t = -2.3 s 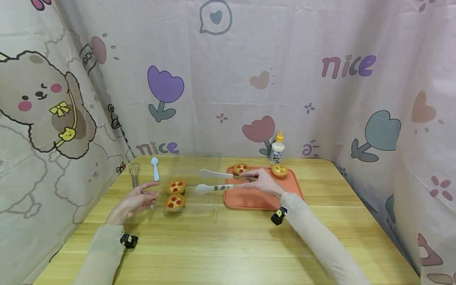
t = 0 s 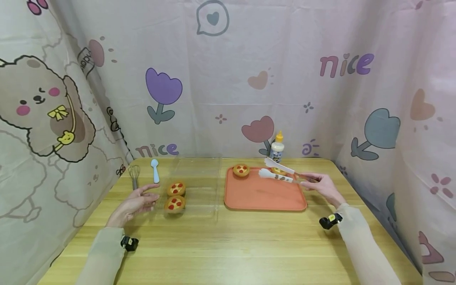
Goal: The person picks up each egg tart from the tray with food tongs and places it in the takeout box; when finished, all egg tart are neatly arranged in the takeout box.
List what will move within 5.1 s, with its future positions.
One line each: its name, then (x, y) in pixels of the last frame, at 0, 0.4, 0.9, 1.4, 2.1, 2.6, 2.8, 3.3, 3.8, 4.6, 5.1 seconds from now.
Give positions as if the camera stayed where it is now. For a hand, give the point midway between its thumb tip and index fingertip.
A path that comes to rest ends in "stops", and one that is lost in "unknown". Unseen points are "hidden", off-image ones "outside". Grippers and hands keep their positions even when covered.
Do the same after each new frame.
white-tipped food tongs: (291, 175) (297, 174) (302, 173) (301, 174) (299, 175) (297, 176) (295, 177) (290, 178) (281, 177) (259, 180) (251, 180)
egg tart with yellow topping: (279, 171) (279, 171) (279, 171) (280, 170) (278, 171) (274, 171) (272, 172) (267, 173) (256, 173) (233, 178) (226, 179)
right hand: (298, 180) (306, 178) (311, 178) (309, 180) (307, 181) (305, 181) (303, 181) (298, 182) (288, 181) (265, 183) (259, 183)

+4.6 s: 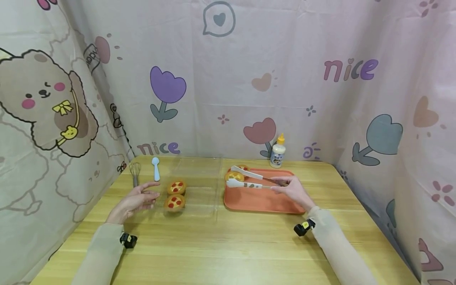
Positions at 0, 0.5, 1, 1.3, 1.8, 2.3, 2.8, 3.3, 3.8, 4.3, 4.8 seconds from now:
white-tipped food tongs: (259, 181) (252, 182) (242, 182) (236, 182) (230, 182) (225, 183) stops
egg tart with yellow topping: (234, 178) (226, 179) (216, 181) (210, 182) (205, 183) (200, 185) (198, 187) stops
right hand: (266, 184) (259, 184) (249, 184) (242, 184) (236, 184) (228, 184) (225, 185) (221, 184) (225, 182) stops

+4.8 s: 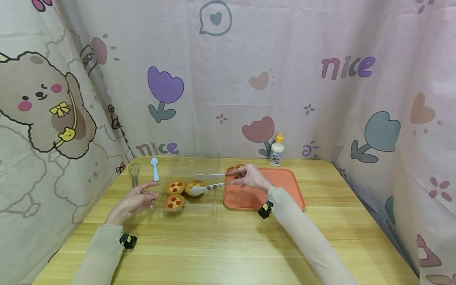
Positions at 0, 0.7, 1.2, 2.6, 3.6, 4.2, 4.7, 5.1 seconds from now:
white-tipped food tongs: (221, 180) (232, 176) (246, 173) (266, 170) (263, 172) (263, 173) (260, 173) (258, 172)
right hand: (225, 180) (237, 177) (252, 174) (272, 173) (267, 174) (269, 176) (266, 175) (264, 174)

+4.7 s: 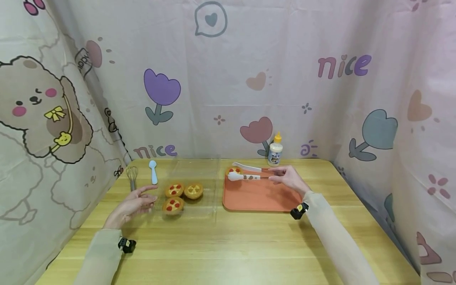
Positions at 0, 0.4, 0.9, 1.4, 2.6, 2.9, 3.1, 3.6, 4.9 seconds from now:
white-tipped food tongs: (259, 173) (256, 173) (251, 174) (242, 180) (226, 192) (227, 190) (228, 189) (230, 188) (247, 182)
egg tart with red topping: (234, 173) (230, 171) (223, 174) (215, 182) (201, 199) (201, 200) (201, 206) stops
right hand: (265, 176) (263, 175) (257, 176) (251, 180) (233, 190) (232, 189) (234, 187) (237, 188) (254, 185)

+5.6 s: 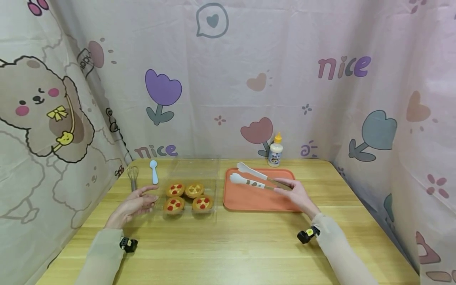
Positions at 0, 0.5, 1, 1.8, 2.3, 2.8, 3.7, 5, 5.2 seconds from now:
white-tipped food tongs: (264, 180) (278, 181) (291, 181) (314, 181) (319, 183) (318, 186) stops
right hand: (270, 185) (286, 187) (300, 188) (320, 187) (325, 190) (322, 194) (319, 197) (299, 187) (287, 187)

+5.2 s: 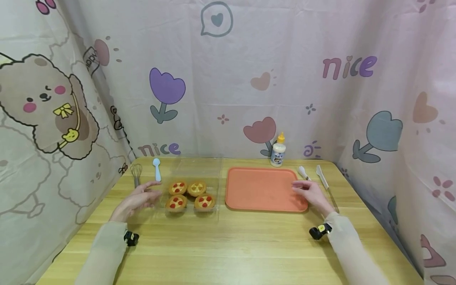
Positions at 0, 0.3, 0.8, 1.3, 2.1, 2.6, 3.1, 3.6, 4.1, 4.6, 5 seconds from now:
left hand: (153, 189) (154, 183) (158, 177) (161, 173) (163, 172) (161, 170) (162, 170) (159, 171) (156, 175) (152, 183) (151, 194)
right hand: (290, 187) (272, 185) (246, 183) (225, 177) (214, 173) (215, 173) (216, 171) (215, 175) (217, 176) (215, 183) (214, 193)

